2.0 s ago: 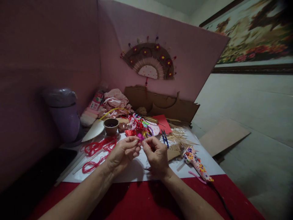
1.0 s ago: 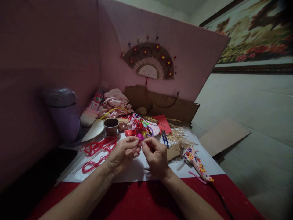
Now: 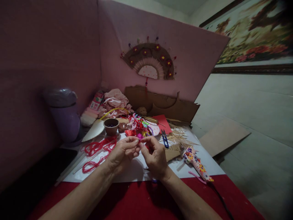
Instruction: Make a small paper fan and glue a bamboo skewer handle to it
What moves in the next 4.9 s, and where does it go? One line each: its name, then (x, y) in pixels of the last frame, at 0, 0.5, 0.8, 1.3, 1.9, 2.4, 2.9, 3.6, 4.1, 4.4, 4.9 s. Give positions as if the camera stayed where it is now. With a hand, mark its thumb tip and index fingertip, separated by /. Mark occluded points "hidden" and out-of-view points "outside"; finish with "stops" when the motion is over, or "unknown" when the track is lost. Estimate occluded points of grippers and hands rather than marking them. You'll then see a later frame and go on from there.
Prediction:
left hand: (139, 142)/(138, 140) (140, 142)/(138, 140) (140, 143)/(138, 141) (139, 142)/(138, 140) (140, 142)/(139, 140) (140, 142)/(139, 140) (140, 142)/(138, 141) (140, 143)/(137, 138) (140, 139)/(137, 138) (137, 135)/(135, 140) (133, 132)/(133, 140)

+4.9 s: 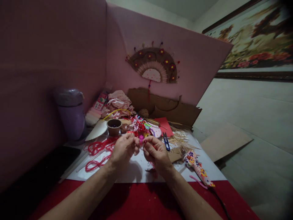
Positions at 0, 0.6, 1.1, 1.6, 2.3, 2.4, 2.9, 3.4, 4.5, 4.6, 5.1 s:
left hand: (137, 133)/(136, 141) (138, 133)/(138, 141) (138, 135)/(136, 142) (140, 136)/(138, 140) (142, 140)/(140, 138) (142, 141)/(140, 137) (139, 137)/(137, 140) (137, 133)/(138, 143) (140, 138)/(140, 141) (142, 139)/(138, 142) (142, 137)/(136, 141)

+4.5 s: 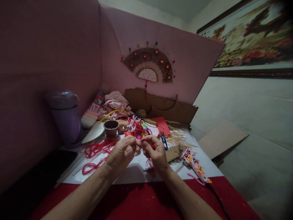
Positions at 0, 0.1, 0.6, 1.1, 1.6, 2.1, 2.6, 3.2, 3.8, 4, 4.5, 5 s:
left hand: (137, 138)/(136, 142) (138, 140)/(134, 143) (138, 137)/(132, 142) (137, 138)/(134, 140) (138, 140)/(135, 143) (139, 140)/(135, 143) (139, 143)/(137, 142) (138, 143)/(136, 142) (137, 145)/(136, 143) (138, 143)/(136, 145) (137, 141)/(138, 143) (137, 140)/(135, 140)

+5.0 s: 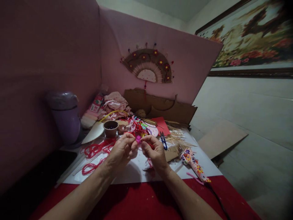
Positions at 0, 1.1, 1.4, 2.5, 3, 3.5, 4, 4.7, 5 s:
left hand: (136, 140)/(134, 140) (137, 143)/(136, 141) (140, 140)/(139, 146) (139, 141)/(136, 145) stops

